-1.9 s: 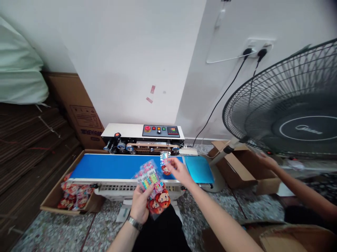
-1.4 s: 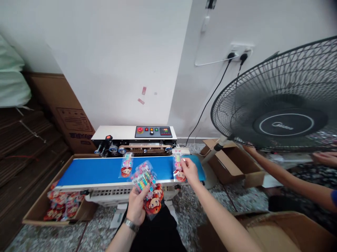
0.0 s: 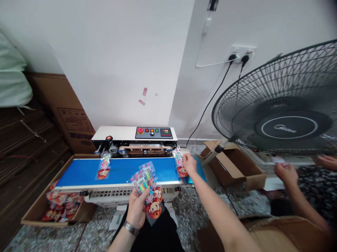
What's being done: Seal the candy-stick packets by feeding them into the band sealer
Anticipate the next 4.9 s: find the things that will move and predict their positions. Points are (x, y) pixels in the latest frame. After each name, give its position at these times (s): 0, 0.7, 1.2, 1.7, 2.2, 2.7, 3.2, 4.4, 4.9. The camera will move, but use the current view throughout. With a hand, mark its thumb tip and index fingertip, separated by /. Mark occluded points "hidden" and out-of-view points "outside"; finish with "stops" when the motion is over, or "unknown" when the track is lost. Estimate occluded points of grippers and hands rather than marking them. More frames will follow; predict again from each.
red cartoon candy-stick packet: (180, 163) (138, 167) (138, 167) (138, 167) hidden hidden hidden hidden hidden
red cartoon candy-stick packet: hidden (178, 167) (166, 166) (131, 168) (131, 168) hidden hidden hidden hidden
red cartoon candy-stick packet: hidden hidden hidden (172, 170) (166, 165) (133, 166) (133, 166) hidden hidden
red cartoon candy-stick packet: hidden hidden hidden hidden hidden (162, 185) (176, 162) (101, 169) hidden
red cartoon candy-stick packet: hidden hidden hidden hidden hidden hidden (151, 191) (162, 165) (162, 165)
empty shallow cardboard box: (282, 236) (282, 236) (282, 236) (282, 236) (282, 236) (282, 236) (282, 236) (282, 236) outside
left hand: (149, 188)/(146, 181) (152, 188)/(150, 183) (153, 185)/(150, 180) (150, 183)/(151, 179) (152, 185)/(150, 180) (151, 182)/(151, 180) (149, 185)/(150, 182) (154, 189)/(156, 185) (176, 212)/(176, 204)
right hand: (184, 156)/(182, 157) (178, 162)/(178, 161) (165, 165)/(165, 157) (173, 167)/(173, 163) (169, 162)/(170, 156) (163, 179)/(163, 176) (177, 159)/(178, 157) (172, 166)/(173, 156) outside

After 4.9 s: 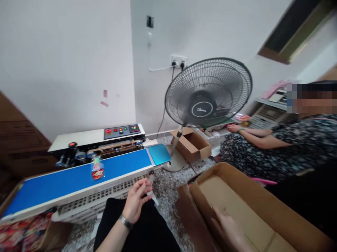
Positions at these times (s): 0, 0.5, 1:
empty shallow cardboard box: (250, 213) outside hidden
left hand: (145, 184)/(146, 180) (131, 204)/(133, 199) unknown

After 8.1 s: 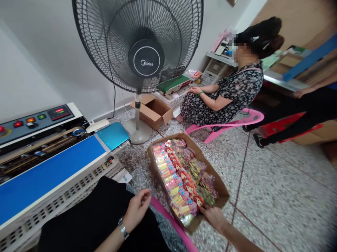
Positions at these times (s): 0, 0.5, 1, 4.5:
cardboard box full of candy packets: (185, 179) (187, 178) (181, 167) (184, 183)
left hand: (151, 197)/(152, 191) (182, 193)/(174, 183) (162, 165)/(160, 158) (150, 166)/(149, 159)
right hand: (206, 214)/(201, 213) (206, 209)/(200, 207) (172, 197)/(173, 196) unknown

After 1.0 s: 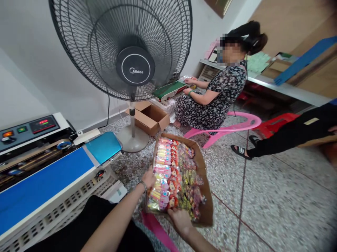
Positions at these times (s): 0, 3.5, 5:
cardboard box full of candy packets: (179, 179) (183, 199) (187, 195)
left hand: (157, 178)/(155, 169) (144, 180)/(144, 172) (101, 248)/(105, 231)

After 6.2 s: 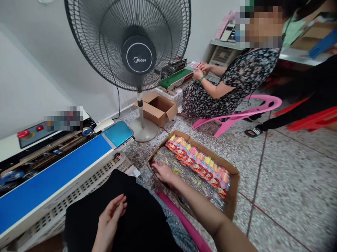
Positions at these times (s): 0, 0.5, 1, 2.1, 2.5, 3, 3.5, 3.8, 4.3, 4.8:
pink candy-stick packet: hidden (159, 170) (146, 170) (93, 181) (87, 170) (101, 137) (49, 161) (49, 161) (49, 161) hidden
yellow candy-stick packet: hidden hidden (59, 216) hidden outside outside hidden hidden (19, 149) outside
left hand: (122, 203)/(122, 196) (124, 195)/(125, 188) (136, 165)/(139, 158) (79, 177)/(77, 178) (62, 183)/(67, 179) (59, 195)/(65, 191) (50, 184)/(58, 178) (71, 177)/(68, 171) (81, 194)/(86, 190) (89, 203)/(91, 197)
right hand: (156, 172)/(152, 165) (161, 168)/(159, 168) (146, 158)/(143, 160) (104, 180)/(90, 173) (88, 165)/(87, 161) (101, 134)/(101, 132) (65, 165)/(62, 155) (79, 153)/(84, 138) (94, 138)/(95, 130) (138, 145)/(136, 138)

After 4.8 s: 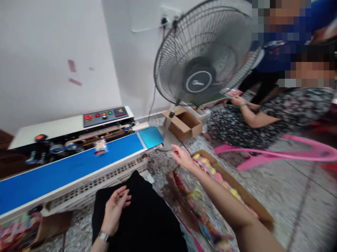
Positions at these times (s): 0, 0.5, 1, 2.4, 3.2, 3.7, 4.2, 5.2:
bunch of pink candy-stick packets: hidden (185, 181) (185, 182) (164, 177) (119, 166) (115, 172) (110, 170) (105, 172)
pink and yellow candy-stick packet: hidden hidden hidden hidden hidden hidden (119, 165) (129, 137)
left hand: (128, 193)/(126, 187) (134, 194)/(129, 187) (133, 195)/(129, 189) (166, 181)/(166, 170) (120, 169)/(118, 162) (119, 173)/(117, 166) (114, 171)/(112, 165) (108, 171)/(107, 167)
right hand: (173, 154)/(171, 147) (187, 192)/(191, 178) (186, 190)/(186, 181) (162, 170)/(155, 156) (130, 160)/(131, 156) (122, 162)/(116, 155) (122, 163)/(124, 151) (130, 135)/(131, 133)

